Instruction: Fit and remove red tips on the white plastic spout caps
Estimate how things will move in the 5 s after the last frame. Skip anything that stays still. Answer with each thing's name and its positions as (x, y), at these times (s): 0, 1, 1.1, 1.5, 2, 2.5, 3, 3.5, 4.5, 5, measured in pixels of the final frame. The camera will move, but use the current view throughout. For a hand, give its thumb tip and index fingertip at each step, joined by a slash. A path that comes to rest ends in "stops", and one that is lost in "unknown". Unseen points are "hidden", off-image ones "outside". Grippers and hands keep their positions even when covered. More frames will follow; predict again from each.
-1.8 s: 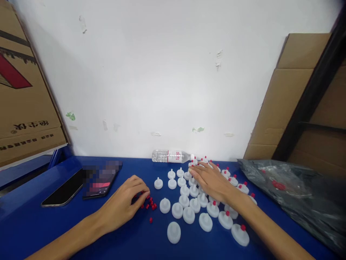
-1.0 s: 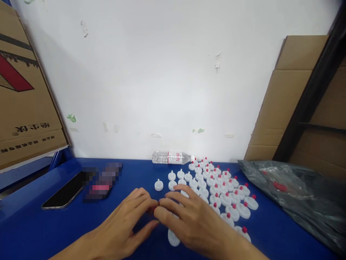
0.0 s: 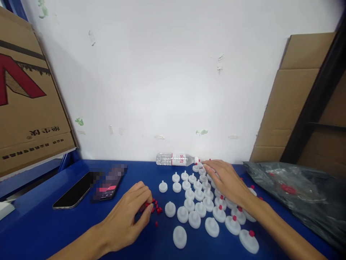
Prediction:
white plastic spout cap: hidden hidden (216, 182) (216, 183) (197, 194) (187, 207) (172, 224) (215, 170) (216, 180) (215, 183)
left hand: (150, 203)/(147, 214) (156, 200)/(157, 207) (155, 201)/(160, 206) (152, 205)/(164, 199) (155, 207)/(162, 205) (156, 227)/(164, 233) (154, 228)/(159, 237) (150, 202)/(146, 217) (159, 221)/(164, 226) (157, 212)/(162, 216)
right hand: (206, 168)/(201, 164) (209, 166)/(205, 166) (214, 166)/(213, 168) (216, 177)/(216, 181) (197, 190)/(192, 193) (167, 227)/(157, 224) (174, 224)/(163, 226) (212, 169)/(208, 165) (216, 173)/(216, 175) (219, 188)/(223, 191)

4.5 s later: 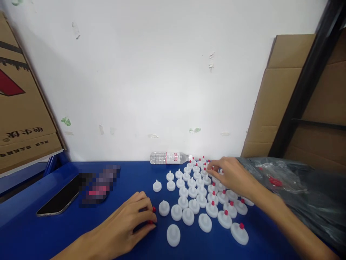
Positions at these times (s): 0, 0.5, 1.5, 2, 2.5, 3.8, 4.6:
white plastic spout cap: (212, 188) (213, 188) (166, 228) (169, 229) (214, 167) (210, 188) (210, 188)
left hand: (152, 222)/(157, 227) (150, 213)/(155, 216) (156, 234)/(157, 229) (148, 230)/(157, 227) (148, 200)/(148, 207) (150, 204)/(154, 209) (154, 233)/(157, 228)
right hand: (208, 170)/(208, 172) (211, 185)/(215, 188) (166, 223)/(152, 223) (162, 227)/(149, 222) (209, 165)/(208, 164) (216, 197)/(216, 198) (165, 226)/(160, 227)

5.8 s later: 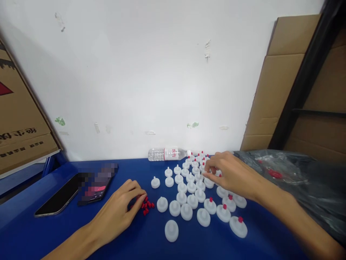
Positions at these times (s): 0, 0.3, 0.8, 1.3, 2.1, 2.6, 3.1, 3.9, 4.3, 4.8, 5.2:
white plastic spout cap: (215, 174) (212, 188) (213, 191) (210, 195) stops
white plastic spout cap: (210, 206) (210, 206) (210, 206) (210, 206) (206, 207) (191, 183) (165, 230) (169, 229) (194, 183) (201, 180) (206, 209)
left hand: (146, 195)/(147, 203) (147, 198)/(147, 203) (144, 194)/(145, 204) (144, 196)/(145, 205) (144, 197)/(146, 206) (142, 201)/(152, 204) (151, 252)/(154, 242) (142, 233)/(152, 236) (121, 184)/(115, 206) (136, 188)/(133, 195) (136, 189)/(132, 198)
right hand: (204, 173)/(209, 178) (211, 179)/(217, 185) (215, 185)/(217, 190) (209, 186)/(211, 189) (208, 208)/(207, 205) (190, 181)/(189, 182) (161, 229)/(162, 237) (152, 232)/(153, 229) (188, 187)/(176, 183) (196, 181)/(199, 179) (206, 203)/(208, 205)

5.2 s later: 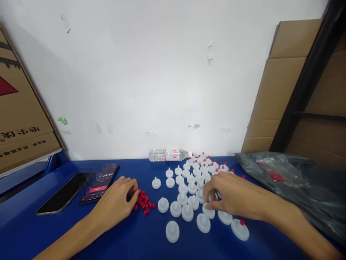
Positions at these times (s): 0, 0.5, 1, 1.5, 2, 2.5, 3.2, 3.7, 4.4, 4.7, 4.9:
white plastic spout cap: (225, 216) (223, 217) (206, 178) (168, 233) (192, 199) (208, 174) (223, 218) (221, 221) stops
white plastic spout cap: (240, 230) (240, 230) (240, 230) (240, 230) (240, 230) (240, 230) (240, 230) (239, 230) (212, 185) (180, 209) (166, 222)
left hand: (138, 189)/(134, 197) (136, 186)/(136, 196) (136, 183)/(140, 189) (151, 238)/(155, 237) (150, 237)/(160, 233) (133, 177)/(126, 194) (139, 183)/(143, 182) (139, 186)/(142, 188) (139, 185)/(144, 190) (151, 217)/(155, 205) (155, 229)/(154, 230)
right hand: (208, 204)/(210, 206) (231, 212)/(225, 213) (207, 182)/(205, 181) (164, 226)/(147, 224) (161, 229)/(144, 218) (204, 175)/(202, 173) (223, 215)/(221, 216) (251, 234)/(233, 218) (204, 184)/(203, 189) (176, 204)/(172, 207) (163, 222)/(159, 224)

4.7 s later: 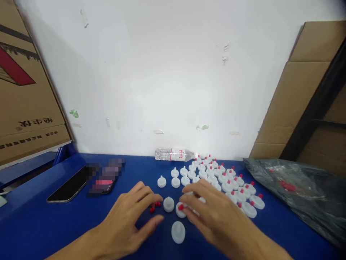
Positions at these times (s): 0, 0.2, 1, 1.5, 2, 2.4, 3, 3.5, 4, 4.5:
white plastic spout cap: (189, 209) (174, 222) (191, 182) (177, 191) stops
white plastic spout cap: (237, 211) (237, 211) (237, 211) (237, 211) (237, 211) (234, 214) (213, 178) (182, 182) (155, 186) (164, 186)
left hand: (159, 215)/(163, 204) (162, 228)/(161, 228) (144, 179)/(140, 190) (142, 180)/(147, 179) (139, 185)/(143, 187) (140, 183)/(143, 190) (146, 183)/(151, 189) (150, 194)/(147, 207) (143, 184)/(133, 203) (141, 176)/(143, 180)
right hand: (186, 205)/(181, 207) (172, 222)/(167, 223) (188, 182)/(187, 181) (174, 187)/(174, 188) (236, 194)/(236, 189) (237, 208)/(236, 202) (217, 181)/(216, 178) (154, 199)/(153, 199) (156, 189)/(154, 187) (159, 186)/(160, 185)

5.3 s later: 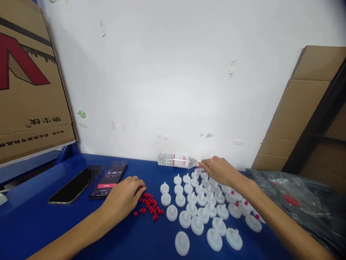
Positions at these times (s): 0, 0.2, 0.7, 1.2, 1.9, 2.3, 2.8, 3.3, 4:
white plastic spout cap: hidden (202, 173) (206, 171) (181, 189) (164, 194) (165, 197) (191, 179) (206, 169) (205, 175)
left hand: (143, 186)/(144, 191) (145, 186)/(144, 192) (146, 179)/(141, 194) (160, 209)/(160, 199) (159, 199)/(152, 210) (153, 197)/(148, 211) (142, 173)/(131, 196) (151, 181)/(151, 189) (152, 188)/(154, 190)
right hand: (200, 162)/(205, 171) (200, 170)/(205, 173) (201, 171)/(202, 166) (173, 191)/(163, 169) (164, 210)/(145, 198) (165, 200)/(145, 199) (188, 167)/(175, 163) (204, 162)/(202, 163) (204, 167)/(206, 162)

